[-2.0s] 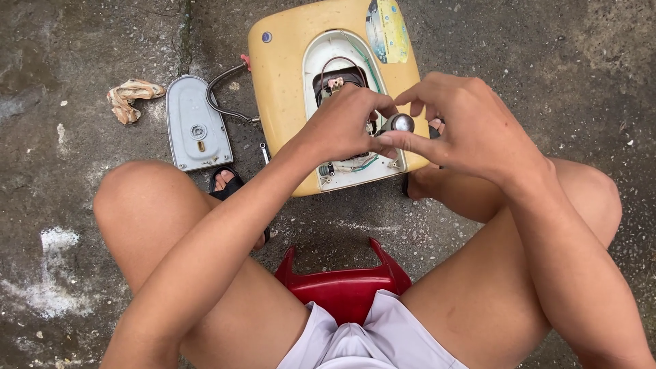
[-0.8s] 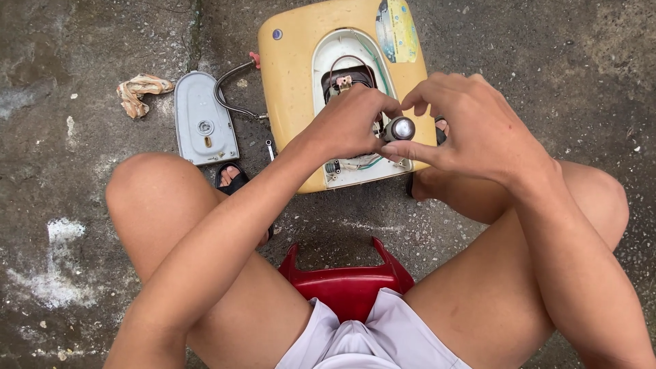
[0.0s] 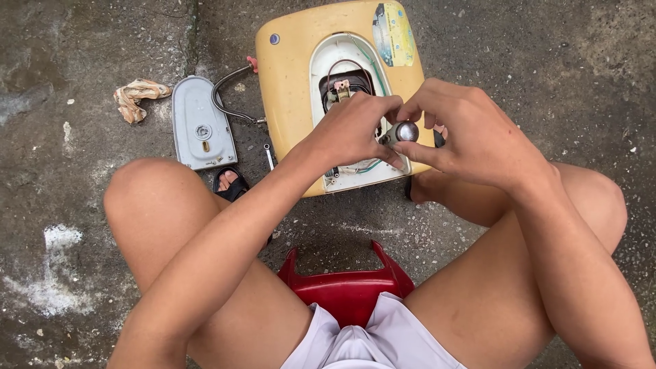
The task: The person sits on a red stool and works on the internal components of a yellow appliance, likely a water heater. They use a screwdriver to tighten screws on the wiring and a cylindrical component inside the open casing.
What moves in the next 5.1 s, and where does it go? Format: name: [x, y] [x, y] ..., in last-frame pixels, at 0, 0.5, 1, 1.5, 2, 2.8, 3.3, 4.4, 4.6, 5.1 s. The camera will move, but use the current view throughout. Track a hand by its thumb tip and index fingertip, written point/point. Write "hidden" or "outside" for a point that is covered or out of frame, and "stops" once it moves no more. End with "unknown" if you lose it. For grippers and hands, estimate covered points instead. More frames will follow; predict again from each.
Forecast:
left hand: [403, 173]/[398, 124] [399, 156]/[382, 127] [405, 167]/[387, 130] [396, 151]/[397, 124] [399, 157]/[398, 130] [410, 165]/[390, 125] [414, 165]/[390, 128] [411, 162]/[393, 124] [406, 155]/[406, 123] [405, 154]/[397, 122]
right hand: [398, 151]/[402, 124] [394, 139]/[419, 125] [394, 149]/[416, 119] [395, 158]/[410, 118] [405, 163]/[395, 107] [403, 142]/[404, 120] [400, 140]/[411, 120] [400, 140]/[411, 121] [411, 135]/[392, 108] [407, 134]/[395, 103]

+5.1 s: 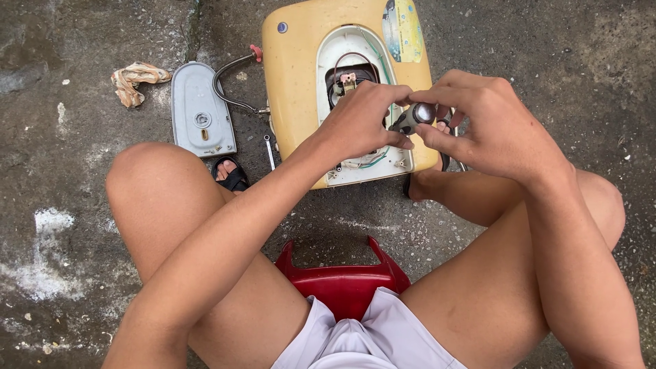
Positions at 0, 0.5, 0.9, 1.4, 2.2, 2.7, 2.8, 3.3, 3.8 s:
screwdriver with grey and black handle and metal cap: [408, 121] [408, 121] [408, 120] [407, 120] [418, 109] [419, 116] [420, 117] [432, 114] [460, 98]
left hand: [412, 149]/[405, 117] [419, 159]/[407, 114] [414, 151]/[403, 117] [415, 152]/[400, 124] [417, 138]/[405, 121] [403, 133]/[403, 86] [402, 131]/[402, 88] [366, 125]/[374, 127] [367, 145]/[367, 149]
right hand: [417, 129]/[407, 97] [414, 132]/[404, 100] [407, 131]/[414, 90] [400, 135]/[414, 74] [418, 115]/[422, 98] [423, 116]/[431, 100] [426, 118]/[433, 100] [448, 101]/[461, 85] [473, 80]/[495, 65]

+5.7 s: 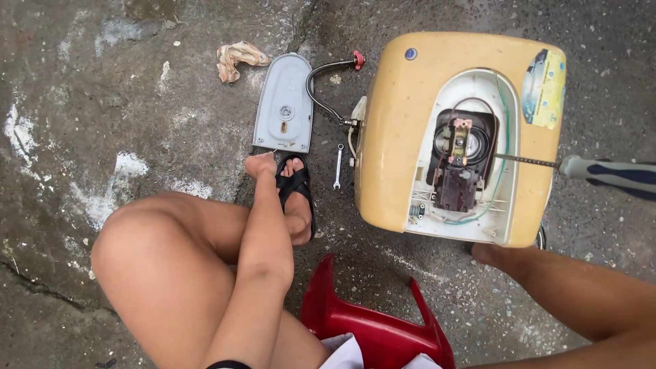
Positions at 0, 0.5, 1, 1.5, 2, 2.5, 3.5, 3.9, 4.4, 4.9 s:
screwdriver with grey and black handle and metal cap: hidden hidden [590, 165] [512, 210] [503, 198] [497, 208] [489, 204] [487, 208] [494, 200] [491, 210]
left hand: [270, 152]/[269, 156] [267, 148]/[266, 147] [279, 89]/[267, 88] [404, 211]/[411, 201] [452, 200]/[462, 190] [467, 219]/[480, 210] [466, 226]/[470, 211] [468, 233]/[485, 211] [486, 226]/[482, 216] [464, 233]/[479, 209]

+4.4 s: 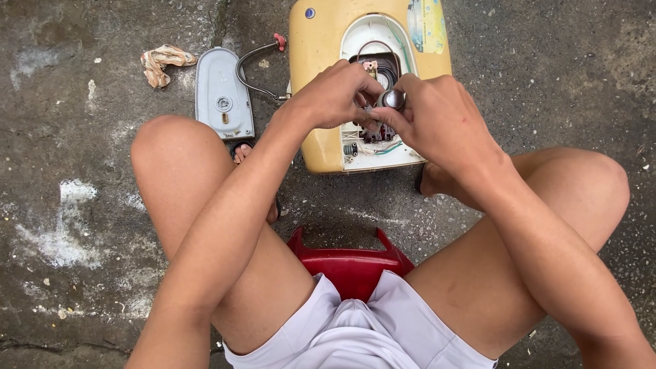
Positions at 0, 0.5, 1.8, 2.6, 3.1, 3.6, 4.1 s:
screwdriver with grey and black handle and metal cap: [383, 105] [384, 114] [375, 123] [371, 128] [376, 133] [369, 127] [386, 121]
left hand: [384, 129]/[380, 121] [373, 143]/[380, 120] [356, 137]/[372, 107] [343, 118]/[355, 93] [336, 104]/[345, 85] [377, 141]/[367, 128] [379, 135]/[370, 139]
right hand: [377, 116]/[403, 101] [382, 120]/[415, 114] [378, 129]/[383, 107] [373, 134]/[388, 125] [388, 139]/[371, 127] [349, 86]/[373, 80] [392, 87]/[388, 111]

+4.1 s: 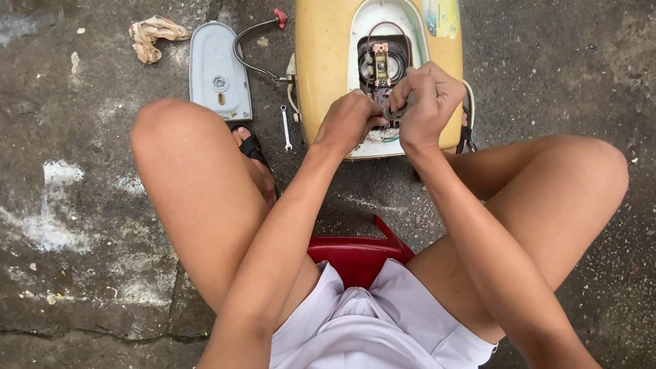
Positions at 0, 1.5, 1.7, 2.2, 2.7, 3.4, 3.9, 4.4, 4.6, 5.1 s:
screwdriver with grey and black handle and metal cap: [397, 109] [387, 104] [392, 111] [396, 120] [401, 105] [395, 116] [403, 122] [402, 118] [392, 109] [407, 121]
left hand: [385, 123]/[376, 126] [369, 120]/[366, 122] [376, 126]/[375, 128] [375, 126]/[368, 112] [378, 118]/[362, 113] [373, 119]/[371, 114] [366, 121]/[369, 122] [371, 115]/[356, 120] [374, 144]/[370, 141] [382, 123]/[393, 120]
right hand: [410, 74]/[404, 99] [376, 84]/[368, 106] [391, 80]/[386, 104] [383, 114]/[383, 127] [392, 90]/[393, 104] [381, 97]/[373, 104] [380, 103]/[395, 127] [377, 107]/[389, 119] [378, 105]/[388, 121] [379, 107]/[389, 129]

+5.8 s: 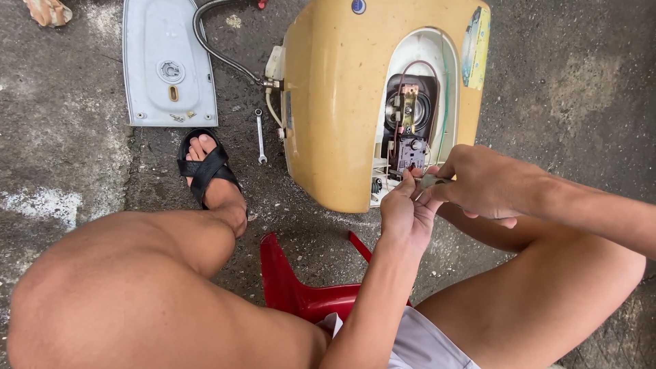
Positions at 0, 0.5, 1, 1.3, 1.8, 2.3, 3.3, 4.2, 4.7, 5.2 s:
screwdriver with grey and black handle and metal cap: [435, 184] [421, 175] [408, 166] [471, 199] [469, 191] [467, 182] hidden hidden hidden hidden
left hand: [405, 174]/[417, 173] [410, 164]/[417, 163] [369, 157]/[381, 149] [375, 180]/[368, 168] [383, 181]/[386, 163] [380, 173]/[391, 164] [372, 171]/[386, 162] [385, 170]/[385, 173] [371, 164]/[377, 158] [373, 161]/[376, 160]
right hand: [441, 195]/[442, 191] [426, 196]/[436, 202] [431, 183]/[449, 182] [471, 194]/[471, 192] [472, 222]/[486, 173] [457, 187]/[479, 156] [489, 190]/[488, 166] [461, 202]/[478, 178] [451, 203]/[462, 177] [456, 206]/[479, 159]

